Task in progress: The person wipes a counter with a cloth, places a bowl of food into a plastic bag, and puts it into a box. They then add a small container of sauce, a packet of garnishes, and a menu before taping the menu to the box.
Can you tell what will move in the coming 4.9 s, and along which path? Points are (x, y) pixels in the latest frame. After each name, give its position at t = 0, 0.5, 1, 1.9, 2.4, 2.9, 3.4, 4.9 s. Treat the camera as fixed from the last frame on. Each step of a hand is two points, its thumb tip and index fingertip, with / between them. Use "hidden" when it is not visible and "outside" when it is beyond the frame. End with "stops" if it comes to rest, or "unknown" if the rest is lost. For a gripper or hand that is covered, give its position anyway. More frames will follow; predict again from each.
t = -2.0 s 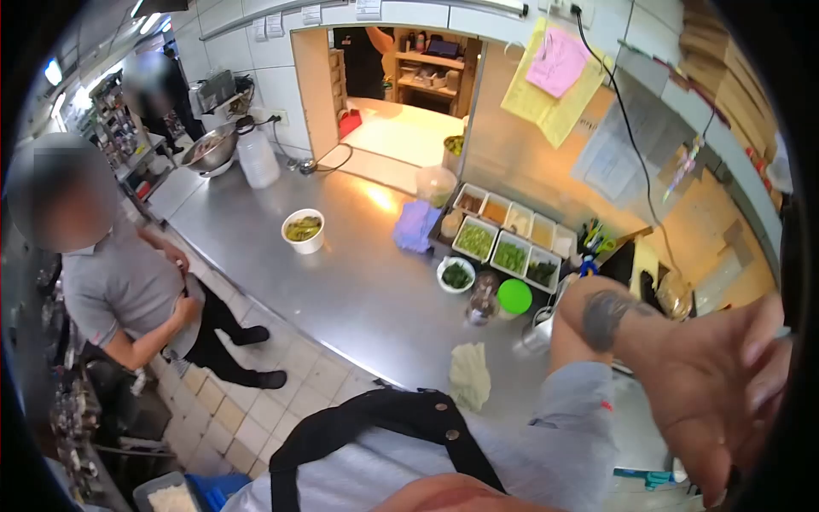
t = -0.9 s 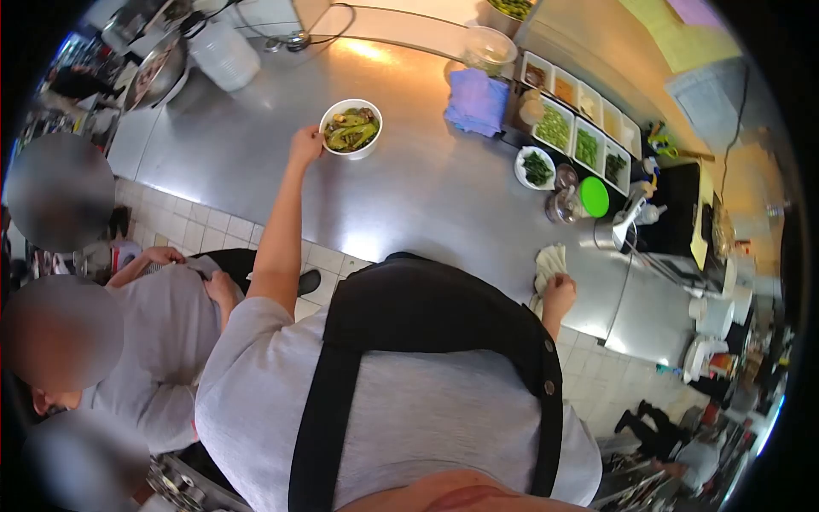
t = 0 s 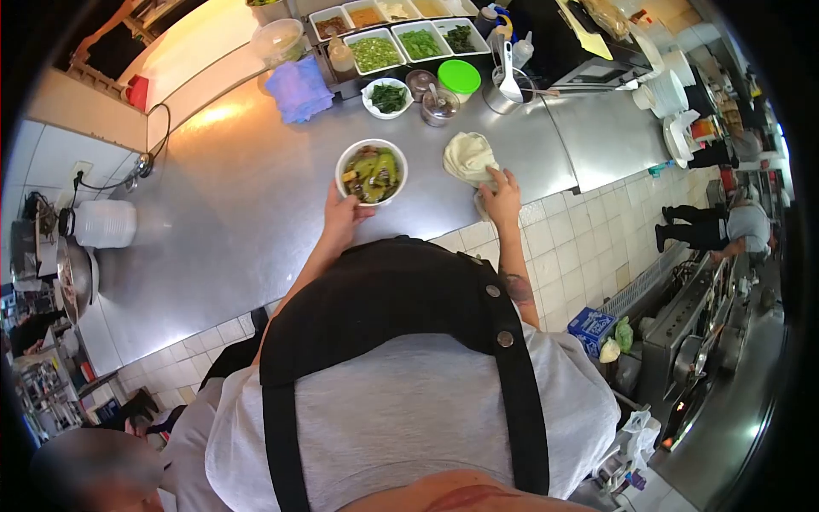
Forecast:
white paper bowl of vegetables: (371, 173) (320, 182) (319, 181) (329, 174) (329, 174) (329, 174) (329, 174) (354, 179)
pale yellow cloth: (471, 160) (423, 164) (463, 191) (538, 128) stops
purple cloth: (299, 90) (299, 90) (299, 90) (296, 87) (293, 71) (477, 178) (438, 198) (433, 159)
left hand: (356, 201)/(344, 177) (312, 214)/(297, 196) (313, 214)/(301, 196) (296, 103)/(291, 98) (275, 41)/(281, 42) (453, 130)/(461, 131) (381, 170)/(387, 168) (327, 184)/(336, 173)
right hand: (479, 186)/(490, 167) (423, 173)/(413, 158) (452, 178)/(452, 174) (462, 207)/(461, 183) (443, 180)/(439, 157) (496, 197)/(470, 157) (499, 183)/(490, 180) (372, 148)/(368, 143)

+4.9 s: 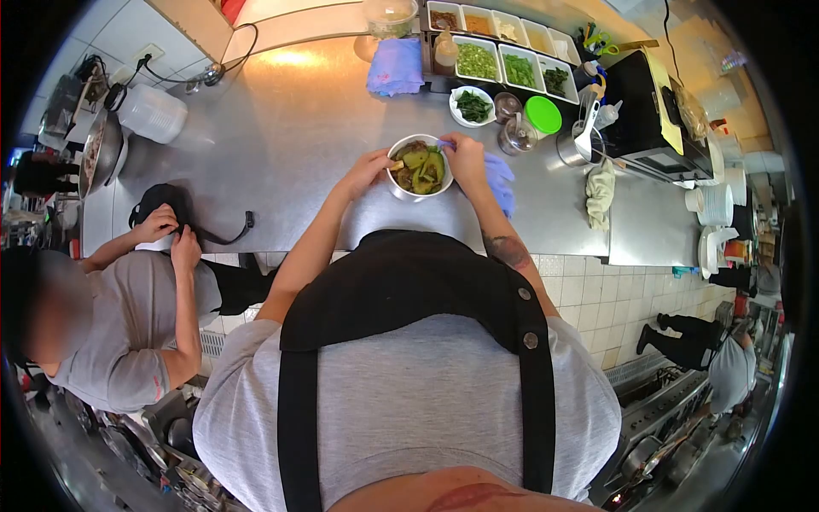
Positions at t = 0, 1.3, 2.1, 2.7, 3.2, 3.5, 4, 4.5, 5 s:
white paper bowl of vegetables: (420, 168) (397, 163) (417, 139) stops
purple cloth: (496, 179) (463, 184) stops
tan seasoning jar: (445, 51) (445, 51) (445, 51) (434, 54) (453, 79) (464, 95) (445, 46) stops
left hand: (393, 161)/(403, 155) (369, 146)/(373, 141) (374, 187)/(381, 189) (293, 256)/(299, 256) (315, 270)/(317, 275) (322, 279)/(322, 284) (324, 275)/(324, 277) (291, 270)/(288, 268) (340, 295)/(338, 293)
right hand: (446, 146)/(444, 140) (440, 162)/(435, 159) (478, 115)/(484, 103) (438, 73)/(440, 48) (472, 126)/(458, 111) (463, 114)/(464, 86) (433, 57)/(454, 37) (466, 188)/(472, 192) (460, 298)/(473, 290)

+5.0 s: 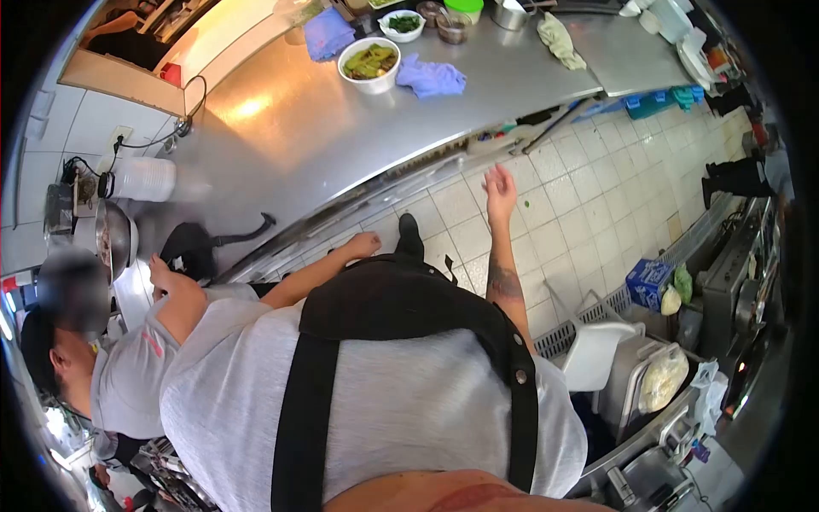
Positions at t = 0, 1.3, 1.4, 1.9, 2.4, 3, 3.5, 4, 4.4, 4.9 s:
blue plastic basket of lids: hidden hidden hidden hidden (368, 257) (390, 299) (413, 277) (419, 270) (421, 267) (414, 277)
left hand: (378, 244)/(376, 245) (336, 197)/(335, 198) (333, 197)/(341, 198) (354, 198)/(356, 203) (397, 292)/(391, 291) (403, 356)/(403, 353) (414, 340)/(415, 335) stops
right hand: (487, 177)/(496, 165) (493, 334)/(501, 328) (499, 323)/(506, 318) (494, 252)/(497, 245) (491, 215)/(485, 210) (412, 285)/(381, 283) (437, 312)/(408, 289) (469, 311)/(443, 296) (463, 310)/(435, 309) (470, 302)/(461, 299)

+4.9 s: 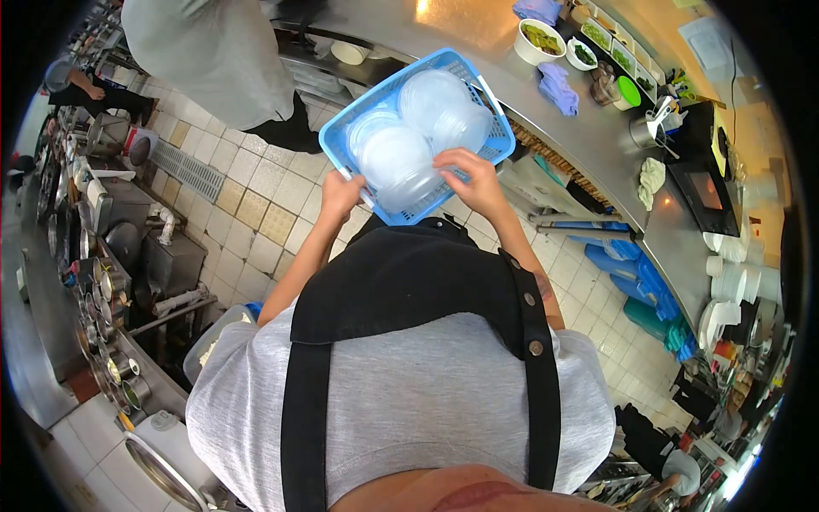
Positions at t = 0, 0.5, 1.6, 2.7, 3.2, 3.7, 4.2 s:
blue plastic basket of lids: (417, 137) (423, 136) (380, 140) (411, 93) hidden hidden hidden
clear round bowl lid: (409, 183) (425, 196) (486, 114) (578, 163) (625, 125) (555, 51) (525, 39)
clear round bowl lid: hidden (489, 218) (496, 182) (549, 177) (584, 129) (570, 98) hidden
left hand: (361, 178)/(364, 178) (365, 175)/(368, 178) (355, 177)/(359, 176) (426, 108)/(430, 114) (428, 119)/(424, 121) (522, 6)/(515, 10) (529, 23)/(523, 9)
right hand: (445, 173)/(443, 162) (464, 181)/(463, 176) (508, 125)/(497, 126) (580, 176)/(569, 169) (614, 124)/(596, 120) (580, 61)/(572, 72) (550, 40)/(549, 41)

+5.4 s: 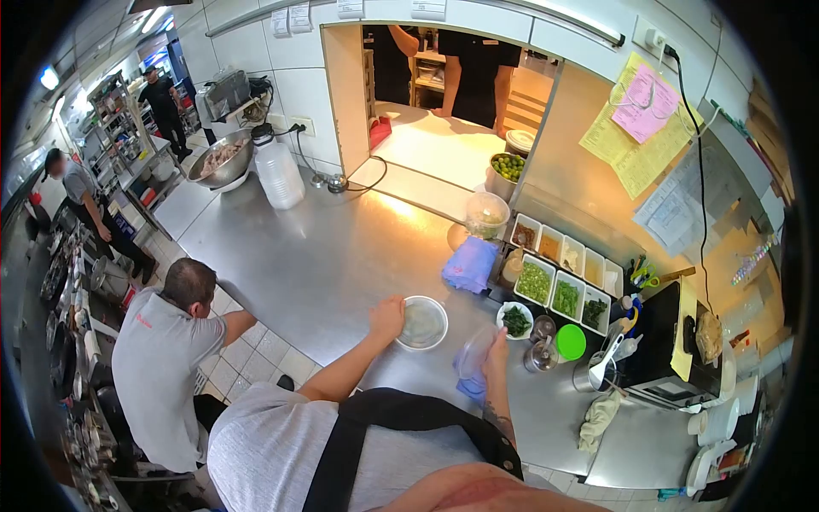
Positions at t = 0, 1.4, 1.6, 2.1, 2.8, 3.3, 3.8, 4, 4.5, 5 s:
white paper bowl of vegetables: (420, 323) (401, 320) (401, 320) (400, 318) (399, 307) (392, 296) stops
purple cloth: (472, 375) (478, 370) (477, 368) (481, 376) (481, 376) (479, 373) (506, 391) (547, 412) stops
clear round bowl lid: (420, 321) (401, 319) (401, 319) (400, 317) (399, 306) (394, 295) stops
clear round bowl lid: (476, 356) (470, 341) (470, 341) (470, 341) (470, 341) (470, 341) (464, 345) (444, 333) (450, 339) (450, 339)
white paper order ticket: (351, 8) hidden (381, 31) (359, 288) (360, 298) (361, 307) (368, 316) stops
spare clear sauce cups: hidden hidden hidden hidden hidden hidden hidden hidden (725, 377) (712, 403)
left hand: (404, 303)/(401, 300) (374, 0)/(375, 2) (367, 27)/(367, 30) (350, 276)/(349, 274) (375, 298)/(374, 291) (403, 328)/(411, 307) (464, 364)/(469, 346) (451, 350)/(457, 333) (528, 365)/(538, 347) (605, 431)/(612, 420)
right hand: (500, 329)/(487, 326) (470, 374)/(486, 376) (468, 370)/(484, 369) (417, 308)/(421, 310) (418, 312)/(420, 311) (470, 384)/(479, 377) (519, 408)/(519, 400) (584, 421)/(585, 412) (718, 384)/(728, 385) (712, 348)/(715, 341)

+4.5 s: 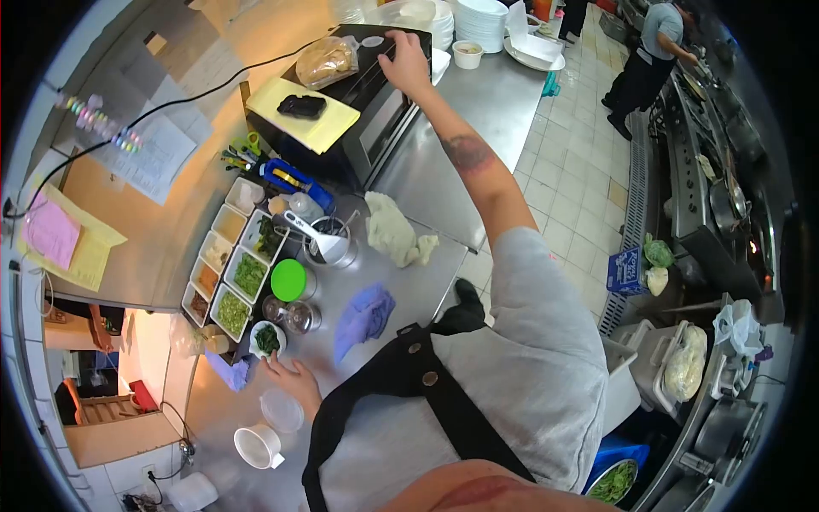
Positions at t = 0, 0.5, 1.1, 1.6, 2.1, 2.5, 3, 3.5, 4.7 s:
pale yellow cloth: (395, 232) (395, 232) (395, 232) (395, 232) (395, 232) (395, 232) (395, 232) (426, 187) hidden
small clear sauce cup: hidden hidden (434, 115) (431, 154) (427, 165) (407, 190) (368, 308) (409, 221) (525, 69)
spare clear sauce cups: (372, 42) (397, 75) (427, 121) (423, 162) (417, 175) (398, 165) (361, 44) (358, 38) (358, 38)
left hand: (293, 362)/(273, 353) (392, 255)/(380, 245) (420, 124)/(411, 116) (420, 167)/(411, 162) (421, 175)/(411, 168) (397, 192)/(387, 189) (350, 316)/(357, 295) (394, 209)/(399, 208) (531, 59)/(530, 64)
right hand: (380, 55)/(389, 34) (348, 50)/(343, 43) (447, 123)/(431, 107) (445, 160)/(430, 149) (442, 164)/(423, 157) (421, 153)/(401, 142) (370, 45)/(370, 35) (444, 190)/(430, 182) (516, 101)/(511, 91)

